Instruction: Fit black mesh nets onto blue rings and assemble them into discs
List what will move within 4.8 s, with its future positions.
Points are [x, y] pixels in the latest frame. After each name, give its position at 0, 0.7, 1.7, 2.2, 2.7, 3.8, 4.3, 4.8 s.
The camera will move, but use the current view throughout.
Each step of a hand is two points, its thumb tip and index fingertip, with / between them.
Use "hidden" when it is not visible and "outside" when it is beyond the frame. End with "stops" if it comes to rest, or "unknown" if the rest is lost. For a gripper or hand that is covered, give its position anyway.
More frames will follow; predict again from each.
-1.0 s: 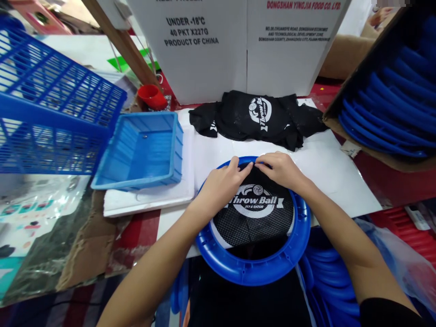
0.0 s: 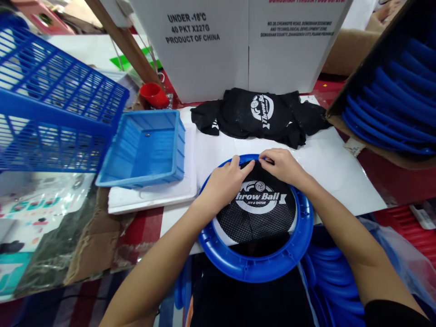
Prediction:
left hand: [236, 173]/[251, 162] [238, 171]/[251, 161] [254, 240]/[264, 234] [242, 189]/[245, 186] [251, 159]/[253, 162] [255, 227]/[253, 197] [250, 171]/[250, 169] [253, 176]/[249, 173]
right hand: [261, 160]/[258, 163] [267, 162]/[257, 164] [268, 240]/[260, 230] [286, 198]/[273, 196] [257, 158]/[255, 163] [252, 161]/[254, 164] [263, 174]/[257, 169] [260, 183]/[252, 173]

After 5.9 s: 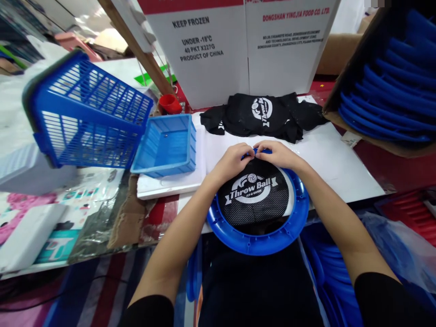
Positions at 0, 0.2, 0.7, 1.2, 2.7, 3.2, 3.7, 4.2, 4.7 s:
left hand: [250, 156]/[253, 159] [250, 156]/[254, 159] [252, 155]/[256, 157] [250, 156]/[256, 158] [263, 235]/[272, 233] [261, 236]/[270, 239] [266, 235]/[272, 236] [268, 235]/[271, 235] [260, 235]/[268, 239]
right hand: [256, 155]/[256, 158] [256, 153]/[256, 156] [256, 152]/[256, 155] [257, 152]/[256, 155] [275, 227]/[267, 233] [278, 234]/[274, 239] [274, 232]/[261, 226] [278, 229]/[271, 233] [279, 233]/[273, 238]

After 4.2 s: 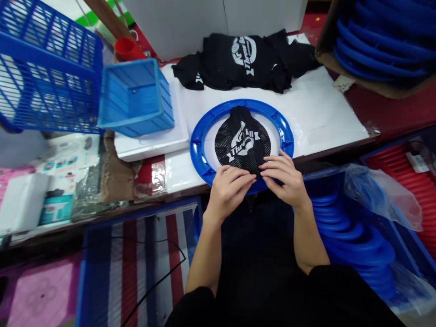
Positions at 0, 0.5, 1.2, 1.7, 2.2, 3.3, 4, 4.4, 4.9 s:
blue plastic ring: [242, 147] [241, 146] [241, 147] [241, 147] [241, 146] [257, 152] [251, 150] [267, 154] [266, 153]
black mesh net with Throw Ball logo: [242, 144] [243, 142] [241, 144] [241, 144] [241, 142] [255, 146] [247, 141] [260, 145] [263, 145]
left hand: [253, 179]/[256, 179] [247, 182]/[254, 183] [246, 182]/[255, 184] [250, 184]/[252, 188] [247, 181]/[256, 182] [247, 139]/[242, 138] [224, 120]/[221, 115] [237, 124]/[234, 126] [235, 123]/[233, 120]
right hand: [263, 175]/[257, 179] [265, 179]/[259, 183] [266, 180]/[260, 181] [261, 183]/[256, 179] [266, 179]/[259, 182] [272, 177]/[269, 185] [233, 123]/[231, 127] [242, 126]/[239, 129] [235, 115]/[235, 120]

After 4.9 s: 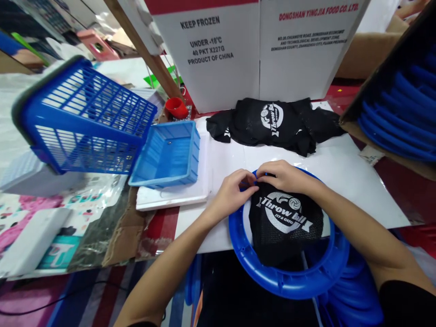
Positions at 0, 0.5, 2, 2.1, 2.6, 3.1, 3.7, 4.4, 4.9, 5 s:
blue plastic ring: [289, 231] [289, 231] [289, 232] [289, 231] [293, 231] [293, 231] [293, 229] [263, 206] [279, 202] [279, 202]
black mesh net with Throw Ball logo: [285, 218] [283, 217] [284, 217] [284, 215] [286, 216] [286, 215] [287, 215] [260, 196] [277, 196] [278, 197]
left hand: [258, 187]/[256, 184] [255, 185]/[254, 178] [250, 185]/[253, 182] [248, 186]/[253, 186] [183, 207]/[177, 215] [184, 192]/[176, 199] [279, 181]/[276, 175] [240, 169]/[239, 174] [255, 222]/[260, 209] [267, 188]/[269, 177]
right hand: [258, 178]/[257, 182] [256, 178]/[254, 182] [258, 174]/[257, 180] [258, 176]/[255, 179] [258, 177]/[257, 180] [258, 177]/[257, 180] [270, 169]/[271, 173] [306, 179]/[302, 171] [281, 169]/[281, 170] [284, 179]/[289, 178]

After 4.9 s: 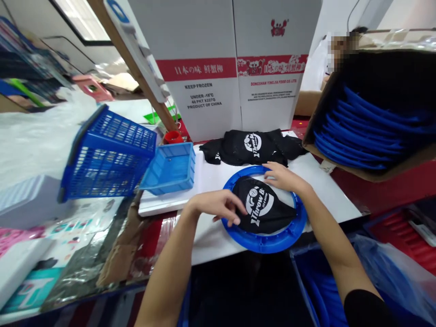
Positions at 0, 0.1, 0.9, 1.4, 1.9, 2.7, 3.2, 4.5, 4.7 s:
blue plastic ring: [263, 209] [263, 210] [258, 240] [261, 251] [262, 242] [259, 244] [260, 244] [266, 218] [264, 223]
black mesh net with Throw Ball logo: [261, 204] [262, 205] [258, 232] [260, 243] [260, 233] [258, 234] [259, 234] [264, 212] [263, 216]
left hand: [243, 223]/[247, 216] [251, 196]/[253, 188] [254, 190]/[254, 192] [253, 208]/[252, 205] [252, 196]/[254, 194] [249, 191]/[250, 192] [249, 192]/[252, 191] [252, 200]/[255, 194] [247, 192]/[256, 185]
right hand: [263, 182]/[263, 184] [266, 191]/[270, 190] [257, 189]/[257, 190] [261, 210]/[256, 207] [257, 205]/[257, 203] [256, 188]/[256, 191] [258, 189]/[256, 191] [263, 188]/[257, 183] [263, 192]/[258, 187]

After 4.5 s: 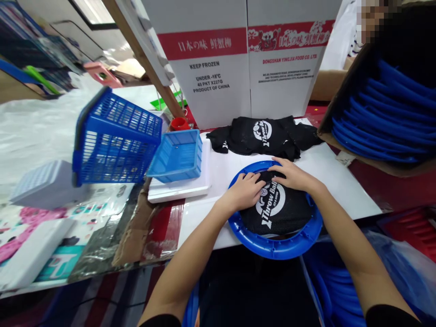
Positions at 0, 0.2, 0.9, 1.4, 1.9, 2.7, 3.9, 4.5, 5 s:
blue plastic ring: [275, 210] [273, 215] [269, 227] stops
black mesh net with Throw Ball logo: [272, 203] [272, 207] [268, 217] stops
left hand: [261, 191]/[264, 185] [256, 183]/[265, 175] [253, 178]/[255, 174] [252, 177]/[256, 175] [253, 177]/[256, 177] [254, 177]/[256, 176] [263, 187]/[268, 185] [262, 178]/[266, 177] [259, 177]/[262, 178]
right hand: [272, 179]/[267, 174] [272, 183]/[268, 177] [274, 179]/[276, 178] [274, 176]/[275, 178] [273, 178]/[275, 180] [275, 178]/[279, 179] [274, 178]/[275, 180] [268, 180]/[269, 181] [267, 177]/[269, 179]

